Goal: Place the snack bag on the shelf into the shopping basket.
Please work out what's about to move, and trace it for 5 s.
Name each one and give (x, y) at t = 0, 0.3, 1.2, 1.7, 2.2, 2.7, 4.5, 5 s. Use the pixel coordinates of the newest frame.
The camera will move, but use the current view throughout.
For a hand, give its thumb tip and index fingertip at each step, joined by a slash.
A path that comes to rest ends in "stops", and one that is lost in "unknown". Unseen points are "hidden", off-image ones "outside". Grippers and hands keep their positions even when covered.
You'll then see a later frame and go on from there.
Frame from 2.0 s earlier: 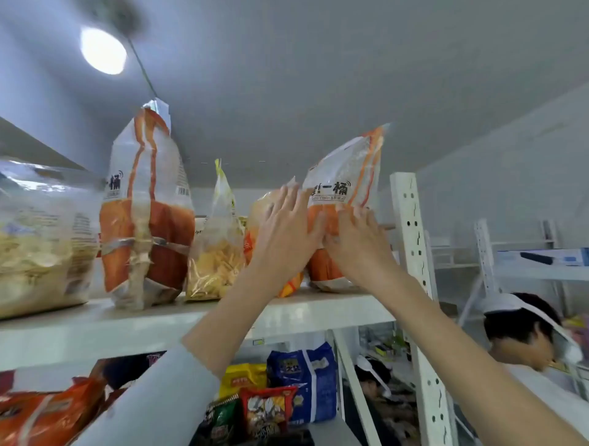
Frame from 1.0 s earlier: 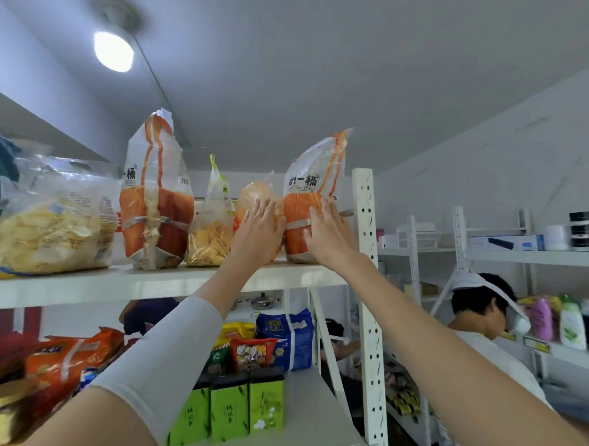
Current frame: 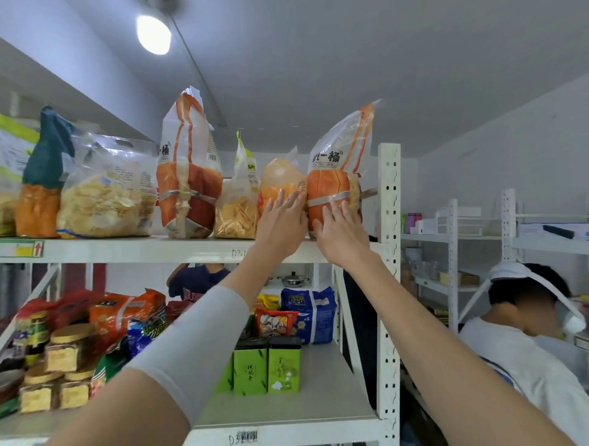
orange and white snack bag: (337, 173) (337, 173) (336, 175) (347, 163) (365, 184) (343, 251) (299, 244) (296, 253)
orange Chips fries bag: (281, 187) (281, 187) (282, 196) (290, 195) (291, 210) stops
left hand: (303, 208)/(300, 193) (302, 218)/(300, 201) (287, 212)/(295, 211) (295, 208)/(301, 210) (308, 187)/(327, 188) (296, 253)/(302, 255) unknown
right hand: (317, 215)/(329, 201) (328, 226)/(339, 209) (321, 198)/(357, 184) (335, 186)/(374, 172) (387, 216)/(414, 192) (375, 290)/(391, 257) (281, 311)/(261, 294) (277, 317)/(266, 305)

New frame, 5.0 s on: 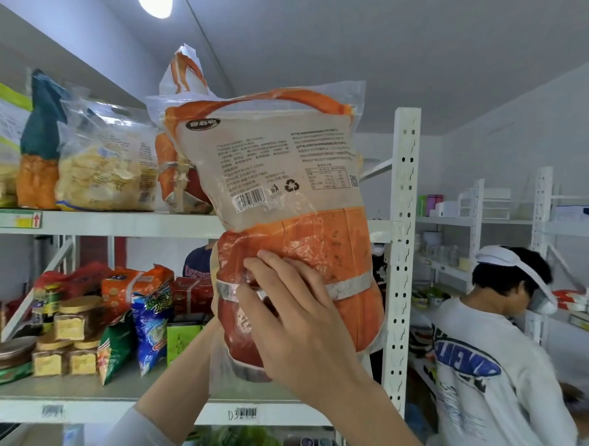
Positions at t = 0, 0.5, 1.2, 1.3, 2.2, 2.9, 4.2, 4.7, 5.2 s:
orange and white snack bag: (287, 225) (297, 192) (425, 158) (422, 142) (347, 115) (317, 141) stops
orange Chips fries bag: (291, 182) (291, 182) (291, 182) (291, 182) (290, 157) (259, 149) (219, 140) (241, 158) (265, 131)
right hand: (263, 296)/(252, 283) (328, 259)/(316, 230) (408, 209)/(451, 195) (405, 194)/(453, 183) (336, 150)/(380, 134) (315, 149)/(316, 149) (206, 197)/(226, 151) (195, 254)/(190, 231) (219, 209)/(267, 156)

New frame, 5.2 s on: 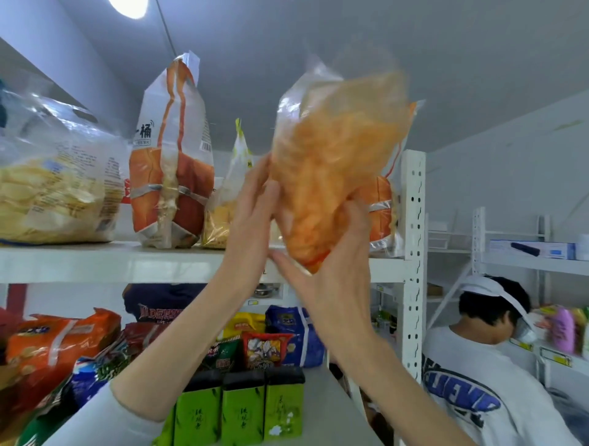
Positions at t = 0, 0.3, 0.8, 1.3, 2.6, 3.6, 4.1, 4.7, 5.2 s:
orange Chips fries bag: (331, 166) (343, 198) (295, 189) (287, 200) hidden hidden hidden hidden hidden
lime-green and white cracker pouch: (227, 198) (227, 198) (227, 198) (219, 190) (255, 180) (216, 212) (223, 189) (212, 159) (225, 166)
left hand: (275, 179)/(280, 157) (335, 255)/(360, 241) (263, 256)/(278, 246) (141, 256)/(164, 249) (204, 199)/(193, 240) (230, 253)/(189, 178) (226, 251)/(153, 168) (234, 232)/(182, 159) (234, 243)/(188, 179)
right hand: (263, 255)/(332, 194) (335, 215)/(396, 191) (280, 222)/(297, 182) (210, 178)/(255, 168) (311, 183)/(308, 190) unknown

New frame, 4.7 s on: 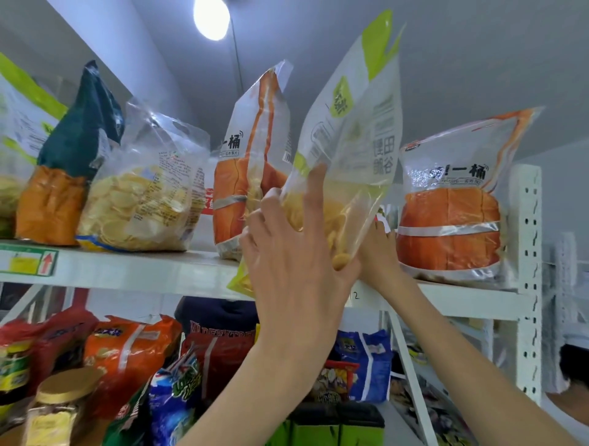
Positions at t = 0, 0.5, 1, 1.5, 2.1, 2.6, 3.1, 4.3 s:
lime-green and white cracker pouch: (333, 170) (343, 179) (299, 157) (328, 194) (331, 203) stops
orange and white snack bag: (250, 164) (250, 164) (250, 164) (250, 164) (259, 164) (253, 168) (261, 170) outside
left hand: (348, 252)/(306, 170) (347, 266)/(312, 192) (346, 224)/(285, 158) (371, 233)/(329, 195) (280, 249)/(284, 257) (187, 229)/(191, 238) (184, 233)/(188, 220) outside
right hand: (335, 240)/(352, 214) (345, 239)/(358, 221) (390, 232)/(437, 205) (403, 229)/(403, 225) (278, 190)/(295, 180) (220, 185)/(292, 169) (246, 175)/(284, 173) outside

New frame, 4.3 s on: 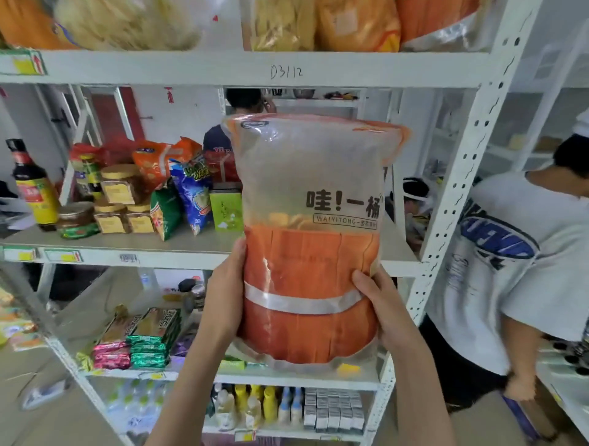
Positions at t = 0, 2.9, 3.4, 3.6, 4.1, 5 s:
orange and white snack bag: (309, 241) (327, 211) (361, 190) (344, 85) outside outside
clear bag of pale round chips: (129, 23) (129, 23) (129, 23) (129, 23) (129, 23) outside
left hand: (245, 235)/(274, 249) (268, 243)/(264, 230) (341, 275)/(339, 214) (293, 186)/(267, 128) outside outside
right hand: (346, 274)/(344, 257) (281, 300)/(363, 241) (383, 237)/(388, 220) (338, 166)/(381, 122) outside outside

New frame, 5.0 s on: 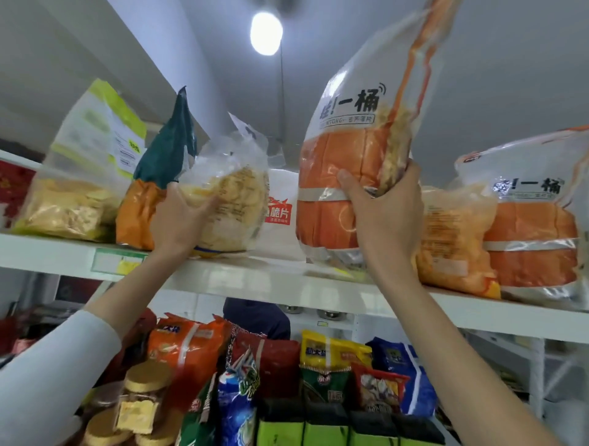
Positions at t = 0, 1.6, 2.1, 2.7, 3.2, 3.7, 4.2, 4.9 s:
orange and white snack bag: (364, 152) (340, 204) (340, 204) (340, 204) hidden hidden hidden hidden
clear bag of pale round chips: (225, 198) (209, 321) outside outside outside outside outside outside
right hand: (340, 166)/(398, 158) (286, 274)/(289, 228) (332, 426)/(328, 364) outside outside outside outside outside

